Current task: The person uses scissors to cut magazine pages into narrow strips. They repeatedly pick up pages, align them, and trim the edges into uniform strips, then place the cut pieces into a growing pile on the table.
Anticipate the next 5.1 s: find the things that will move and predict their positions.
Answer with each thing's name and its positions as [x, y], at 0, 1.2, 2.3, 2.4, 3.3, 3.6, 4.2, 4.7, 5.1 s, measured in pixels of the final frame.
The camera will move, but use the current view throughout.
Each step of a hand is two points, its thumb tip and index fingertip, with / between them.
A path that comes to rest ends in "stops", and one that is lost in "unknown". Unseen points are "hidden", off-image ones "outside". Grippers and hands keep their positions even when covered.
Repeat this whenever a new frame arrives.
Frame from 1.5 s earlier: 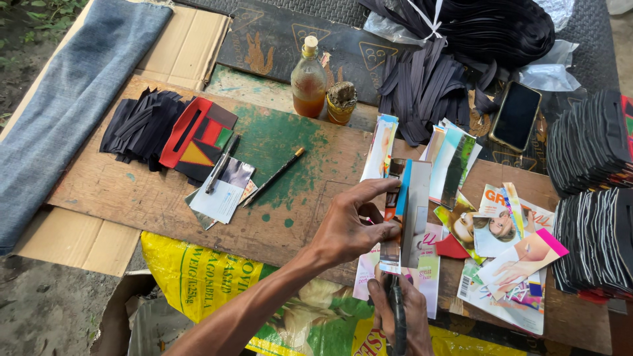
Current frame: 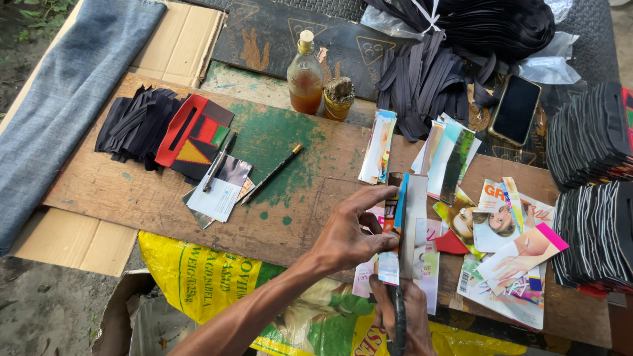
large black-handled scissors: [399, 279] [397, 283] [396, 286] [398, 285] [362, 280] [457, 256] [469, 229] [475, 238] [475, 238]
narrow orange and blue paper strip: [393, 225] [385, 230] [387, 237] [390, 239] [323, 204] [324, 196] [326, 180] stops
pale grey-white magazine strips: [416, 225] [405, 230] [410, 236] [412, 238] [384, 182] [384, 182] [385, 178] [393, 176] [398, 194]
left hand: [396, 244]/[397, 189] [388, 248]/[387, 188] [388, 255]/[392, 199] [389, 257]/[394, 201] [326, 214]/[327, 172] [337, 194]/[333, 168] [377, 171]/[371, 158] [389, 178]/[385, 144] [371, 199]/[386, 162]
right hand: [372, 279]/[374, 294] [366, 286]/[372, 301] [370, 284]/[373, 294] [370, 282]/[378, 285] [343, 294]/[360, 308] [432, 275]/[470, 272] [447, 232]/[463, 212] [405, 186]/[402, 174] [408, 210]/[412, 187]

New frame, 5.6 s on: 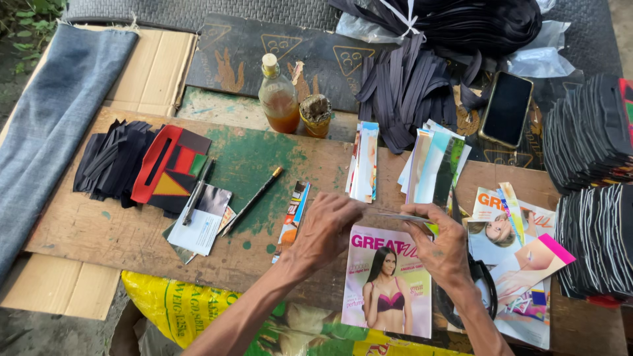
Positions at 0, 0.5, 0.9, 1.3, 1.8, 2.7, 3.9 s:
pale grey-white magazine strips: [388, 215] [378, 221] [368, 159] [358, 158] stops
light blue and dark green magazine piece: [439, 173] [439, 173] [439, 173] [436, 173] [439, 172] [393, 229] [386, 245]
left hand: [356, 223]/[363, 208] [358, 226]/[367, 198] [362, 162]/[360, 156] [400, 188]/[403, 170] [421, 206]/[428, 182] [382, 232]/[384, 208] [380, 271]/[387, 236]
right hand: [406, 227]/[406, 208] [392, 229]/[389, 213] [458, 185]/[466, 168] [444, 171]/[462, 134] [453, 157]/[465, 139] [402, 210]/[411, 193] [395, 222]/[408, 192]

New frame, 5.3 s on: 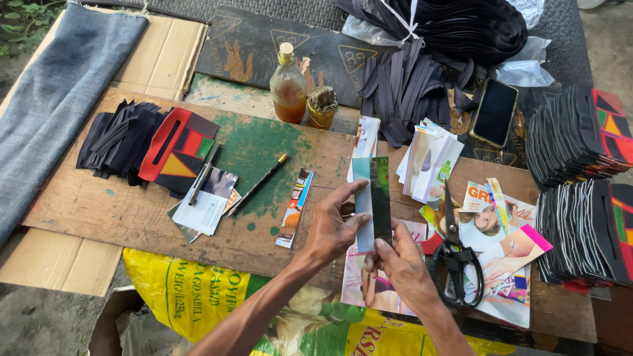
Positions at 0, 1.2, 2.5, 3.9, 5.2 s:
large black-handled scissors: [454, 247] [454, 247] [454, 247] [441, 276] [397, 306]
light blue and dark green magazine piece: [372, 204] [353, 205] [350, 214] [370, 199] [368, 180]
stack of wide magazine clippings: [429, 161] [429, 161] [433, 163] [426, 175] [426, 175]
left hand: [367, 215]/[364, 179] [347, 217]/[343, 178] [342, 221]/[342, 185] [361, 211]/[360, 171] [363, 197]/[357, 150]
right hand: [378, 242]/[375, 224] [431, 208]/[433, 203] [438, 154]/[441, 134] [415, 272]/[411, 290] [376, 326]/[386, 298]

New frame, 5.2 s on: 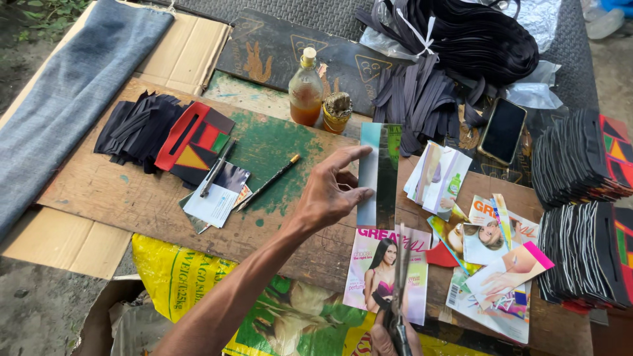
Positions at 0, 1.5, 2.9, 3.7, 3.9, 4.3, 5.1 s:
large black-handled scissors: [397, 305] [396, 296] [388, 285] [389, 287] stops
light blue and dark green magazine piece: [378, 176] [378, 154] [382, 182] [382, 183] stops
left hand: [371, 193]/[369, 146] [380, 183]/[374, 121] [382, 213]/[374, 152] stops
right hand: [375, 323]/[386, 297] [373, 316]/[378, 296] [364, 298]/[363, 288] [370, 300]/[367, 294] [367, 300]/[369, 283] [373, 302]/[369, 299] [375, 307]/[374, 308]

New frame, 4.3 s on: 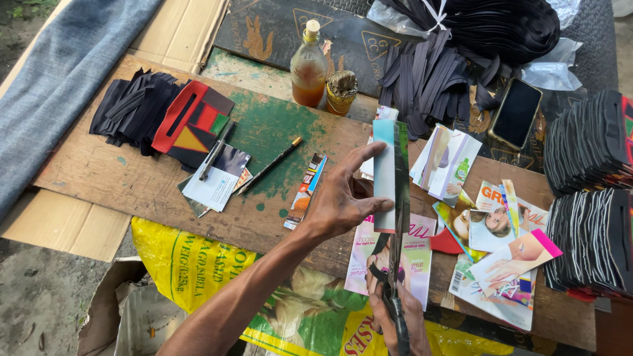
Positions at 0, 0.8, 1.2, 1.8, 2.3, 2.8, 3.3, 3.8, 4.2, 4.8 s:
light blue and dark green magazine piece: [391, 176] [392, 178] [392, 178] [392, 178] [393, 177] [390, 179] [390, 180] [403, 202] stops
left hand: [391, 208]/[381, 145] [391, 208]/[382, 146] [389, 208]/[379, 146] [390, 207]/[380, 146] [388, 207]/[384, 149] [387, 209]/[389, 155] [387, 212]/[390, 157] [398, 237]/[401, 173] [400, 237]/[401, 174] [397, 225]/[399, 174]

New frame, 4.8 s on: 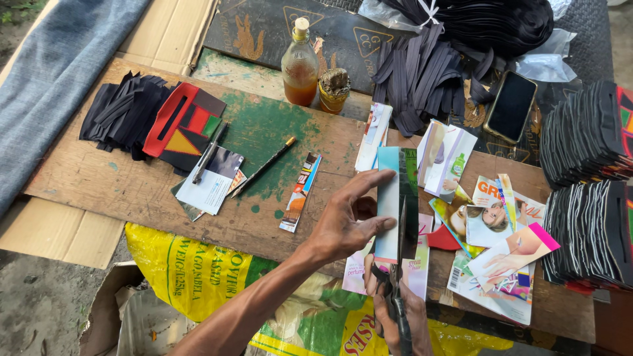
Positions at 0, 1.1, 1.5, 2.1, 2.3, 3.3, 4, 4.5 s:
light blue and dark green magazine piece: [397, 204] [396, 205] [396, 206] [403, 226] stops
left hand: [393, 224]/[394, 173] [393, 226]/[394, 175] [391, 220]/[392, 175] [398, 237]/[400, 189] [398, 235]/[399, 187] [398, 237]/[396, 183] [397, 221]/[397, 186] [396, 221]/[396, 187]
right hand: [378, 297]/[374, 298] [378, 300]/[377, 304] [375, 298]/[371, 291] [375, 292]/[371, 277] [377, 292]/[375, 282] [380, 293]/[377, 291] stops

